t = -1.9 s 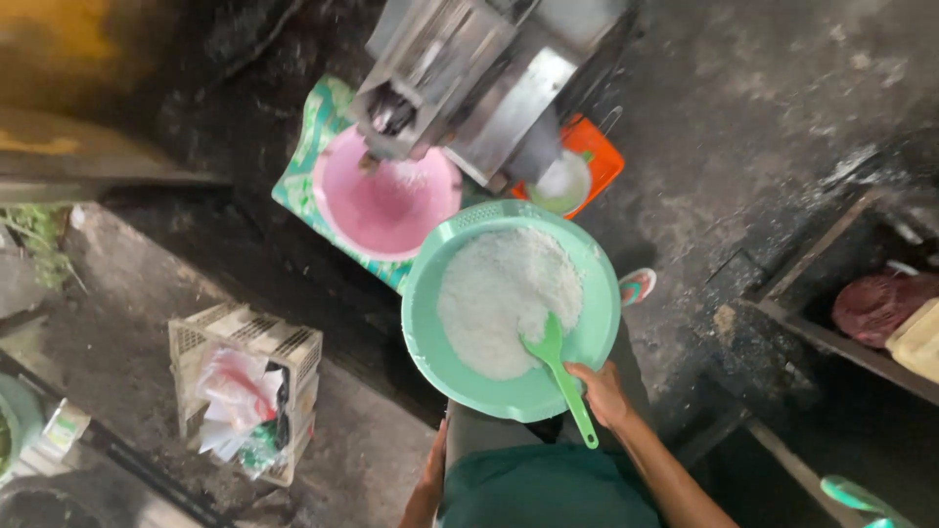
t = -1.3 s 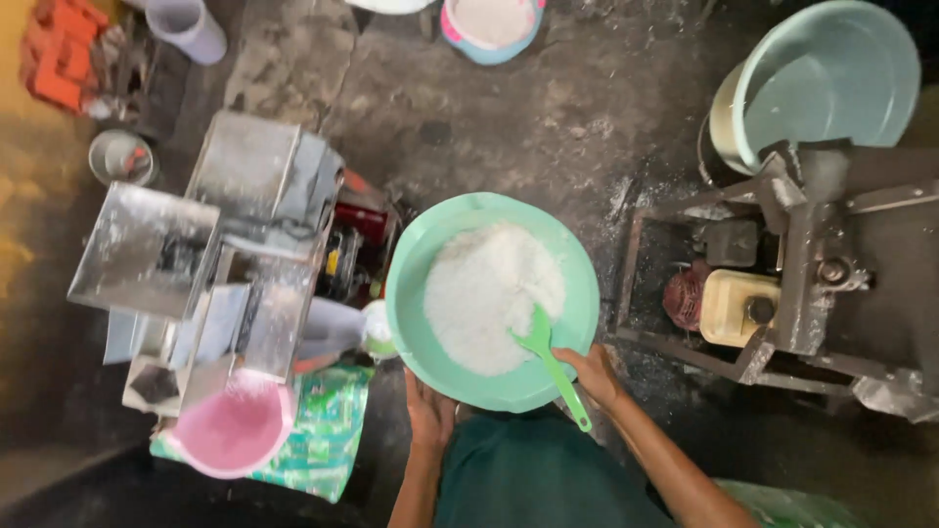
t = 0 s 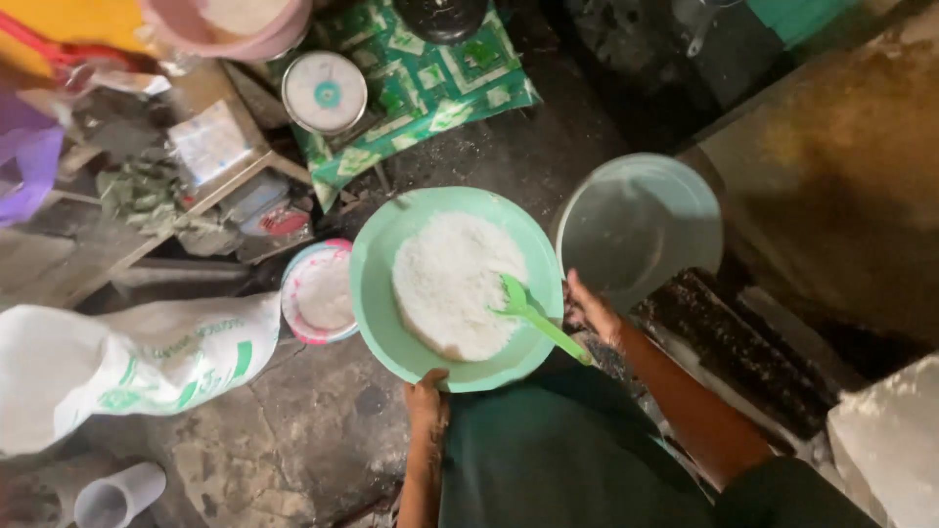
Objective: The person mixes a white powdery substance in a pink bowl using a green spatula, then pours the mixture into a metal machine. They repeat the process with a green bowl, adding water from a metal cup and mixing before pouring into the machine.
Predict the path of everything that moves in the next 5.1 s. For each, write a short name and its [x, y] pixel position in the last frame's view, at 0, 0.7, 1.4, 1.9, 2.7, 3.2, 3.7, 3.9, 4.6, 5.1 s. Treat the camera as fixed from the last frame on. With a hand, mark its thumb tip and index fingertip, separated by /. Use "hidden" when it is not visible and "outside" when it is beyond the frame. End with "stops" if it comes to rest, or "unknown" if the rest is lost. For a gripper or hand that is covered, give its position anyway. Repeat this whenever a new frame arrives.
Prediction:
mint green plastic bowl: [456, 289] [506, 101] outside outside [428, 101] [440, 202] [481, 199] [480, 196] [450, 178] [450, 172]
metal cup with long handle: hidden outside outside outside outside [403, 25] [399, 50] [404, 57] [418, 103] [414, 124]
left hand: [446, 375]/[438, 376] [460, 153]/[448, 145] [554, 25]/[536, 28] [555, 30]/[551, 26] [473, 176]/[462, 186] [519, 199]/[507, 217] [556, 183]/[547, 208] [555, 181]/[547, 205] [525, 163]/[513, 190] [520, 153]/[509, 182]
right hand: [572, 278]/[549, 289] [650, 73]/[630, 82] outside/[692, 12] outside/[708, 15] [547, 13]/[562, 27] [435, 24]/[456, 21] [427, 37]/[447, 24] [430, 42]/[451, 24] [442, 72]/[446, 36] [431, 93]/[435, 64]

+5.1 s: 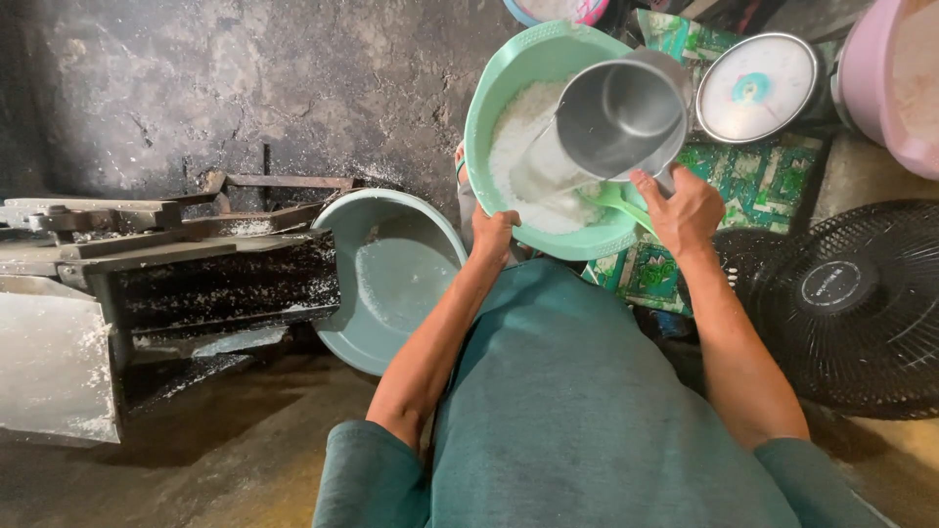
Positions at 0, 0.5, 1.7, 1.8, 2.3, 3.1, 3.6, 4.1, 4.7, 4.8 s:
mint green plastic bowl: [555, 142] [545, 153] [555, 161] [555, 160] [551, 167] [489, 159] [487, 118] [420, 59] [354, 20] [349, 31]
metal cup with long handle: [624, 120] [681, 72] [688, 100] [684, 101] [677, 107] [583, 91] [553, 48] outside outside outside
left hand: [519, 222]/[503, 196] [504, 232]/[483, 207] [507, 240]/[495, 212] [508, 238]/[495, 211] [508, 247]/[494, 220] [467, 242]/[444, 217] [461, 196]/[442, 176] [404, 133]/[382, 119] [353, 91]/[327, 82] [354, 90]/[327, 86]
right hand: [640, 169]/[664, 196] [669, 140]/[692, 173] [681, 155]/[685, 191] [681, 156]/[685, 194] [677, 164]/[689, 193] [596, 151]/[627, 178] [567, 111]/[602, 137] outside/[586, 34] outside outside

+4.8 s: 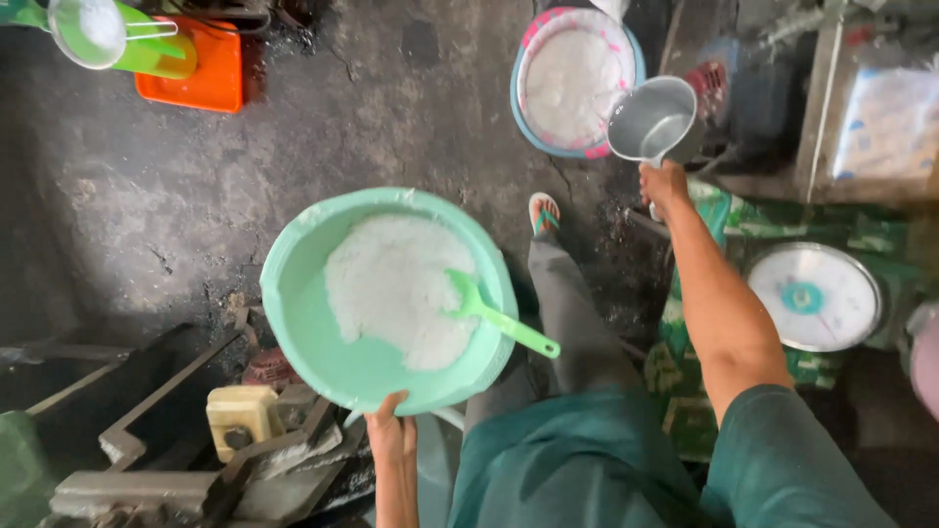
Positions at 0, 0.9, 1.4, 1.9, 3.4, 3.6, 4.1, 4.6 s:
mint green plastic bowl: [389, 301] [395, 280] [399, 273] [446, 266] [503, 345] [470, 300] [330, 157] outside
green plastic spatula: [500, 318] [500, 318] [500, 318] [500, 318] [500, 318] [500, 318] [510, 163] outside
metal cup with long handle: [654, 120] [643, 55] [655, 45] [693, 170] [757, 392] [775, 427] hidden hidden
left hand: [406, 386]/[373, 361] [422, 355]/[403, 352] [421, 349]/[394, 337] [432, 359]/[401, 332] [486, 436]/[457, 406] [453, 393]/[431, 363] [338, 280]/[304, 244] [183, 42]/[146, 21]
right hand: [640, 157]/[640, 162] [626, 115]/[630, 110] [646, 132]/[655, 103] [654, 237]/[656, 254] [728, 398]/[728, 399] [728, 373]/[728, 362] [436, 212]/[441, 187] outside

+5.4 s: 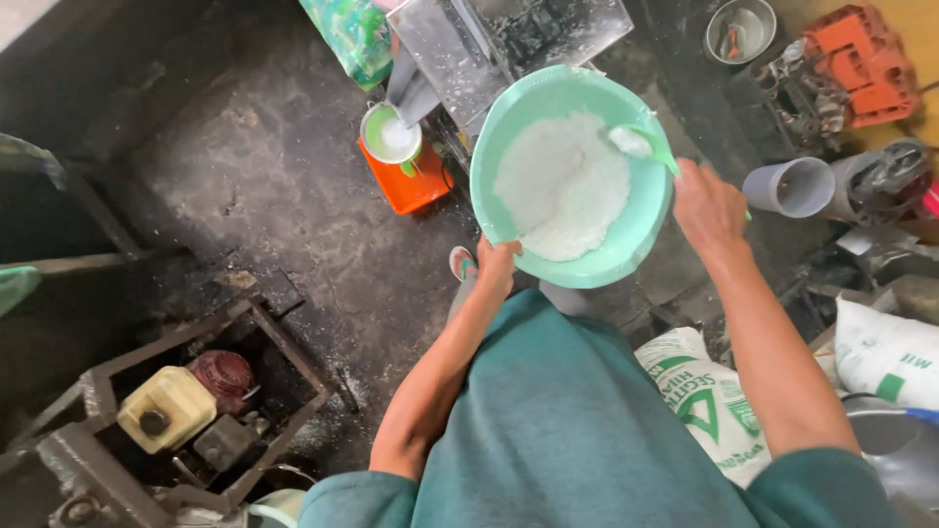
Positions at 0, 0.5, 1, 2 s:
mint green plastic bowl: [572, 176] [588, 156] stops
green plastic spatula: [668, 158] [593, 185] [594, 183] [661, 106]
left hand: [519, 254]/[504, 225] [553, 244]/[523, 217] [558, 248]/[526, 219] [573, 244]/[529, 216]
right hand: [680, 184]/[679, 176] [604, 179]/[595, 176] [619, 176]/[606, 167] [692, 119]/[675, 106]

